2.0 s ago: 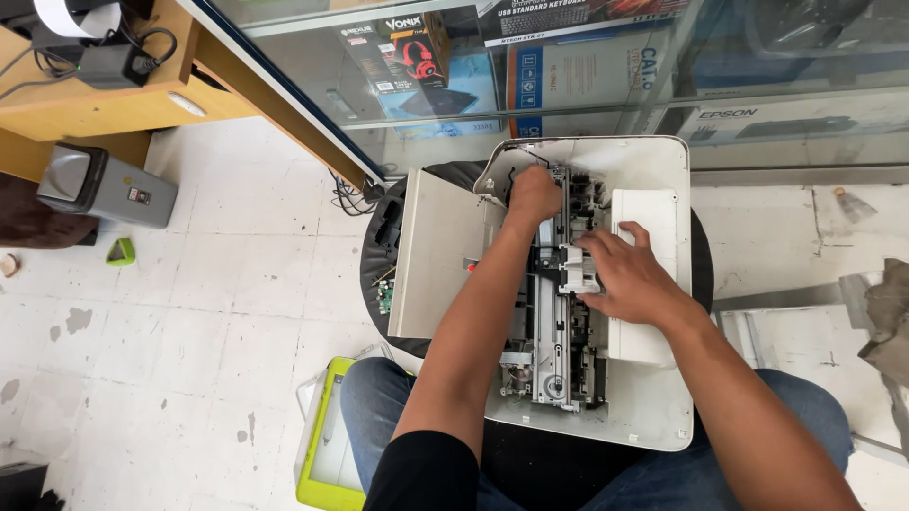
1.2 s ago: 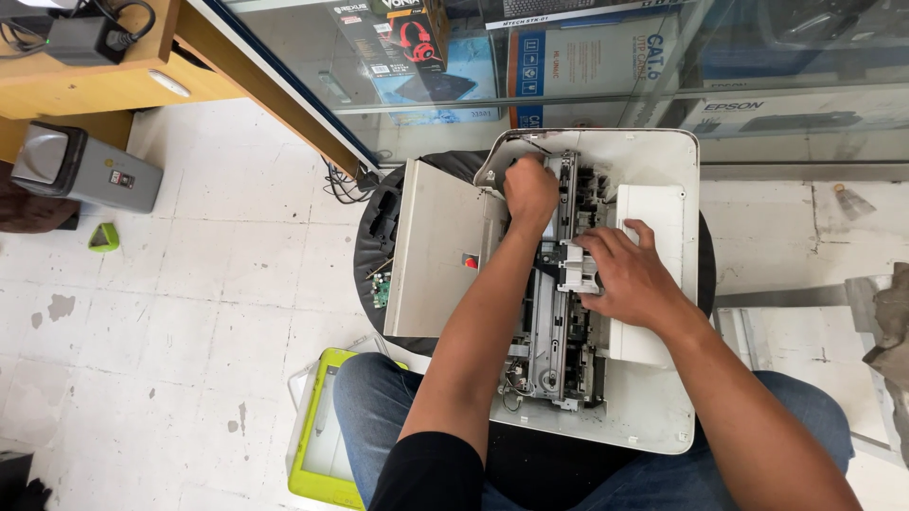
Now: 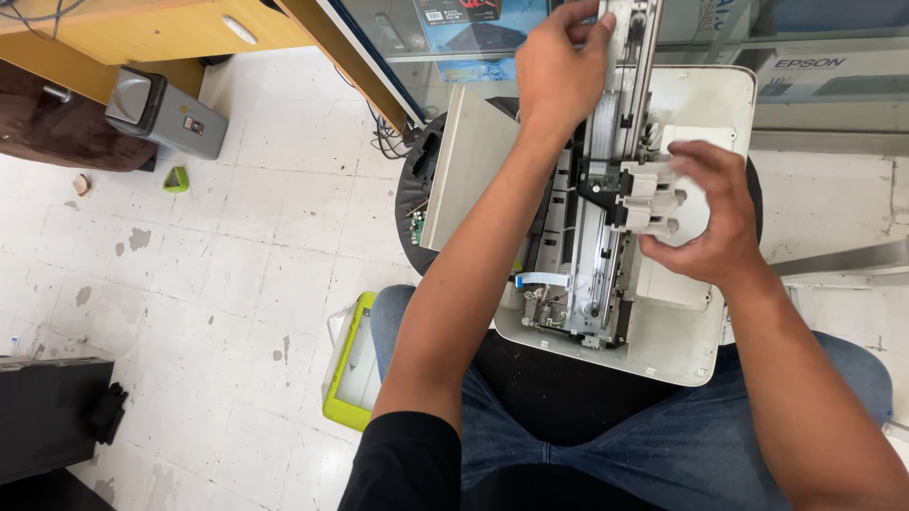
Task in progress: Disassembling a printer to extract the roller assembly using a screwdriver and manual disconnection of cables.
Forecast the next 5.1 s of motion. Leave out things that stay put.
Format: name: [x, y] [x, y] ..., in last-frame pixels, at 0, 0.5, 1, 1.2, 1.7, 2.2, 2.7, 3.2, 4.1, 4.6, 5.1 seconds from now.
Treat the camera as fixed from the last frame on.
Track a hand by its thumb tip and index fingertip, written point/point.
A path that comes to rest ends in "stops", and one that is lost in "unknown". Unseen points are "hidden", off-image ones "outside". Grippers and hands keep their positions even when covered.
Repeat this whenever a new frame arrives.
metal carriage rail assembly with cartridge holder: [614, 177] [600, 146] [616, 148] [623, 149] [647, 156] [672, 149] [658, 151] [605, 166] [576, 183] [597, 194] [590, 212]
white printer body with open lid: [611, 234] [611, 234] [611, 234] [611, 234] [611, 234] [611, 234] [611, 234] [611, 234] [601, 224] [600, 222] [605, 217]
left hand: [603, 18]/[597, 12] outside outside/[520, 20] outside/[542, 18] [547, 236]/[555, 221] [551, 276]/[562, 279] [570, 304]/[586, 269] [619, 305]/[612, 276] [628, 324]/[618, 302] [613, 333]/[607, 310] [597, 331]/[586, 314]
right hand: [641, 225]/[682, 150] [585, 248]/[625, 194] [601, 263]/[634, 182] [609, 258]/[632, 186] [631, 254]/[625, 192] [642, 233]/[648, 177] [641, 224]/[634, 182] [586, 255]/[606, 200] [584, 261]/[588, 225] [572, 257]/[600, 238] [577, 249]/[611, 237]

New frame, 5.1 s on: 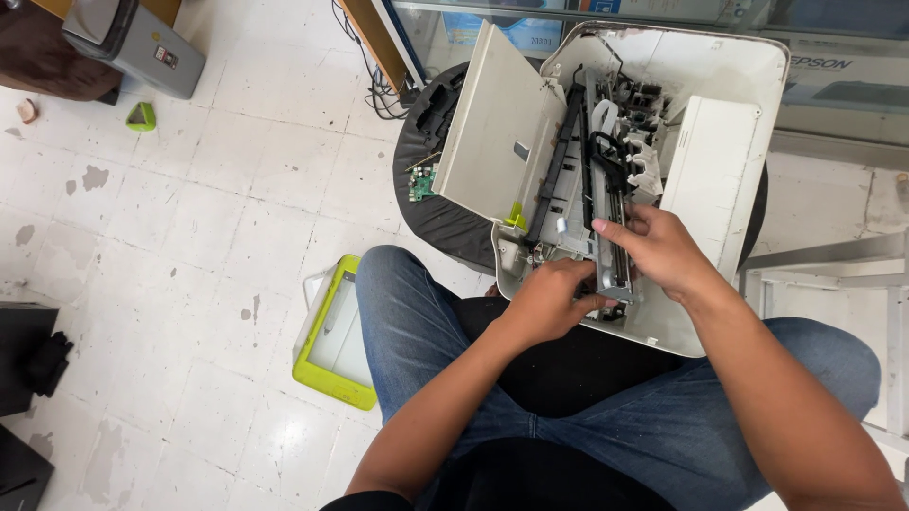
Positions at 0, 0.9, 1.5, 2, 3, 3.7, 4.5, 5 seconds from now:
metal carriage rail assembly with cartridge holder: [611, 182] [601, 181] [584, 171] [593, 166] [606, 180] [583, 181] [606, 175] [626, 176]
white printer body with open lid: [632, 185] [613, 185] [590, 184] [616, 186] [624, 187] [604, 176] [635, 179] [635, 179]
red and yellow screwdriver: hidden hidden [465, 206] [465, 206] [506, 169] [357, 298] [680, 214] [696, 204]
left hand: [606, 304]/[595, 287] [608, 308]/[598, 284] [604, 297]/[595, 280] [614, 301]/[601, 279] [620, 294]/[604, 277] [603, 290]/[585, 268] [592, 299]/[574, 276] [621, 267]/[608, 267]
right hand: [595, 218]/[625, 212] [629, 205]/[630, 201] [534, 195]/[534, 194] [504, 233]/[507, 233] [500, 201]/[513, 172] [377, 317]/[375, 292] [654, 242]/[665, 215] [674, 220]/[682, 213]

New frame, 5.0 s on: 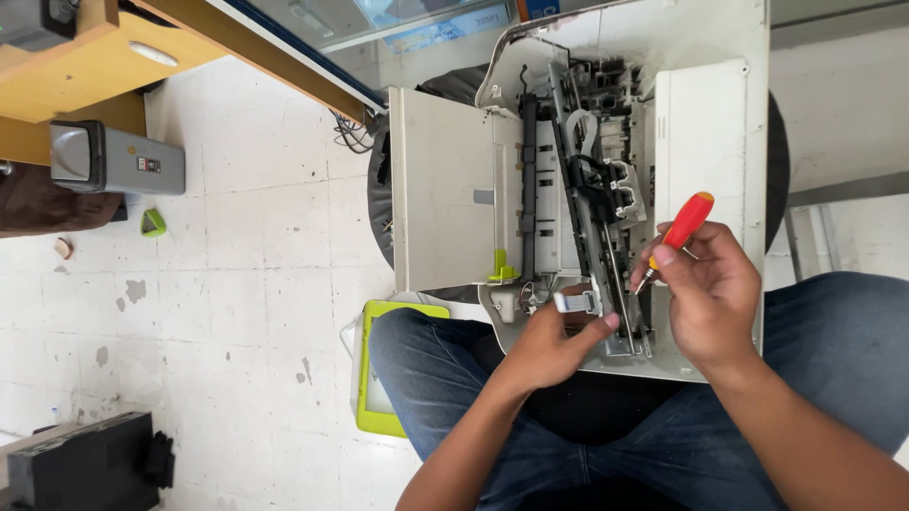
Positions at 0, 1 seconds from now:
red and yellow screwdriver: [676, 238] [741, 216]
left hand: [613, 319]/[604, 307] [609, 345]/[601, 347]
right hand: [658, 255]/[667, 241] [724, 219]/[733, 211]

